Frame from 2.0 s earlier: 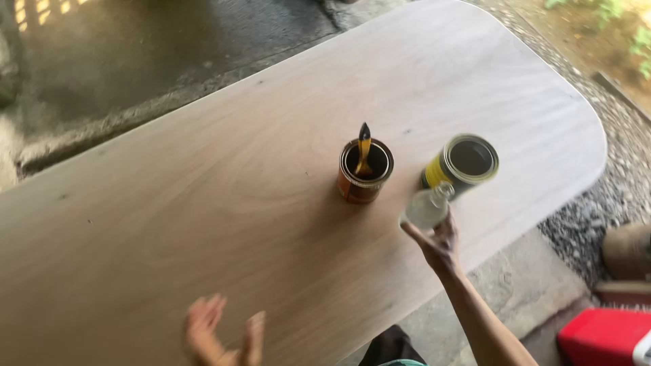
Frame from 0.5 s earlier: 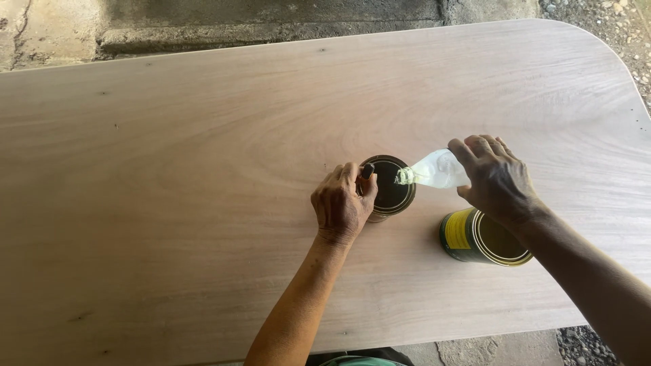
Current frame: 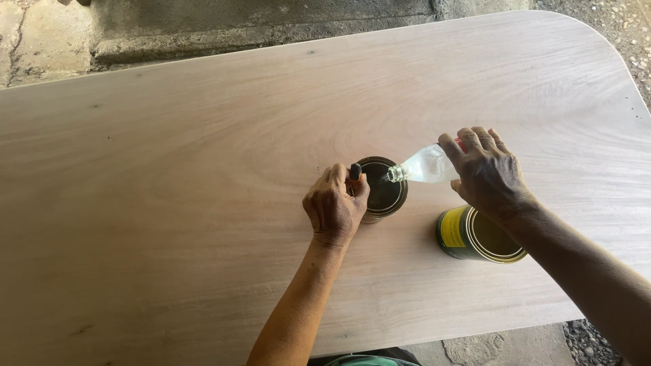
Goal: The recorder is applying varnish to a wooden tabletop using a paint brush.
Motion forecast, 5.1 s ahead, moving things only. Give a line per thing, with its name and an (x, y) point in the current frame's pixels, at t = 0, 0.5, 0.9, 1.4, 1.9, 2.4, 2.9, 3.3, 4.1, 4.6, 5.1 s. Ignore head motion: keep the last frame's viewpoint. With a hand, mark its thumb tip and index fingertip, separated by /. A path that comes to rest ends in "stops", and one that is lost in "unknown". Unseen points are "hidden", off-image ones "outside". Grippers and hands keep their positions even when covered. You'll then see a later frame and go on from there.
clear glass bottle: (434, 164) (432, 165) (434, 166) (432, 169) (430, 170) (501, 175) (502, 204) stops
orange varnish can: (378, 190) (378, 190) (378, 190) (378, 190) (378, 190) (363, 202) (334, 252) (272, 313) (180, 347) (186, 330) (187, 327)
yellow-handled paint brush: (353, 181) (354, 181) (357, 180) (357, 180) (358, 181) (379, 200) (379, 200) (284, 322) (203, 326) (210, 333) (200, 331)
left hand: (361, 173)/(350, 181) (362, 174)/(350, 182) (364, 173)/(352, 182) (366, 175)/(352, 182) (365, 181)/(349, 182) (391, 237)/(328, 186) (357, 273)/(297, 233) (300, 336)/(235, 298) (225, 365)/(131, 343) (218, 351)/(142, 317) (221, 350)/(151, 312)
right hand: (454, 184)/(442, 138) (455, 182)/(441, 136) (456, 183)/(442, 137) (454, 185)/(442, 140) (441, 194)/(434, 149) (474, 199)/(488, 169) (513, 247)/(524, 216) (293, 333)/(286, 311) (192, 337)/(200, 325) (186, 352)/(199, 336) (180, 344)/(192, 331)

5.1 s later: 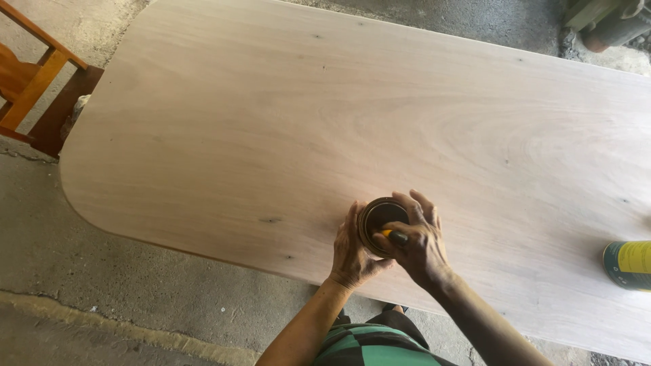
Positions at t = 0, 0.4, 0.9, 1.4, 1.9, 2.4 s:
yellow-handled paint brush: (390, 234) (387, 225) (389, 230) (413, 213) (400, 216) (408, 243)
right hand: (380, 238)/(389, 230) (379, 230)/(390, 224) (382, 230)/(393, 225) (398, 217)/(407, 216) (394, 225)/(402, 221) (402, 239)/(399, 237)

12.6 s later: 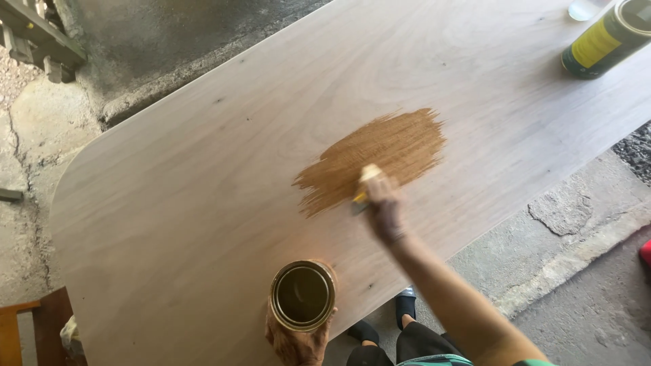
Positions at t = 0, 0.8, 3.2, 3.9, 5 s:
orange varnish can: hidden hidden hidden (309, 288) (318, 276)
yellow-handled paint brush: (363, 190) (313, 234) (405, 77) (344, 256) (351, 261)
right hand: (369, 184)/(373, 182) (335, 221)/(333, 213) (391, 81)/(396, 79) (332, 268)/(329, 254) (341, 270)/(344, 259)

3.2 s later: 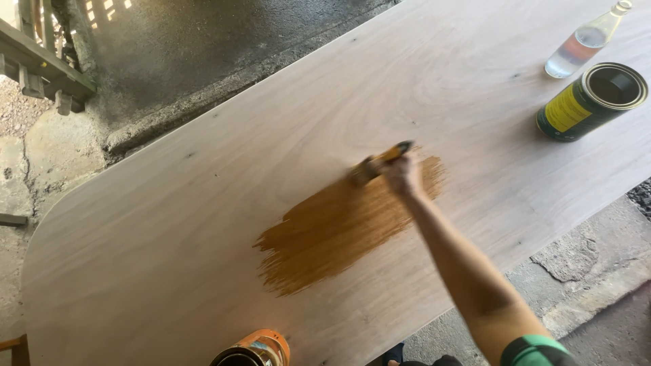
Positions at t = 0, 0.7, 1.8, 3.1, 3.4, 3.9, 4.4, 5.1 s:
orange varnish can: hidden outside outside hidden hidden hidden (245, 365) outside
yellow-handled paint brush: (384, 161) outside outside (360, 271) (493, 189) (422, 246) (301, 327) (292, 314)
right hand: (369, 164)/(375, 161) outside outside (367, 273)/(366, 263) (475, 192)/(482, 191) (405, 249)/(407, 247) (314, 326)/(306, 316) (293, 315)/(294, 307)

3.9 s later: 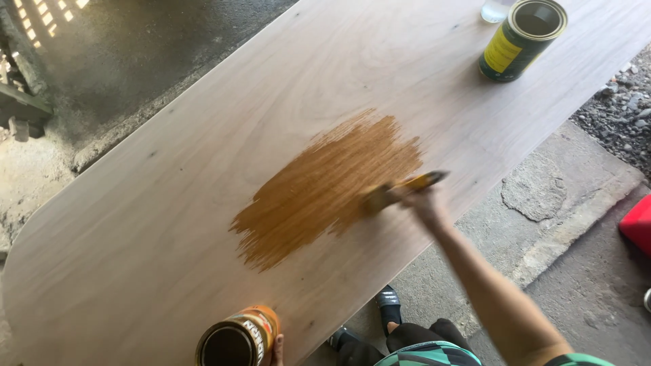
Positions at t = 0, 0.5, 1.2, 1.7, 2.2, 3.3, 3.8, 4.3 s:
orange varnish can: hidden (254, 330) (255, 338) (258, 340) (252, 339) (326, 284) (344, 272) (371, 263)
yellow-handled paint brush: (405, 189) (303, 285) (292, 275) (324, 256) (421, 169) (404, 238) (436, 209) (409, 245)
right hand: (389, 195)/(392, 193) (315, 282)/(306, 273) (293, 275)/(292, 268) (327, 246)/(335, 244) (410, 169)/(420, 169) (398, 247)/(398, 241) (438, 199)/(445, 204) (395, 259)/(395, 244)

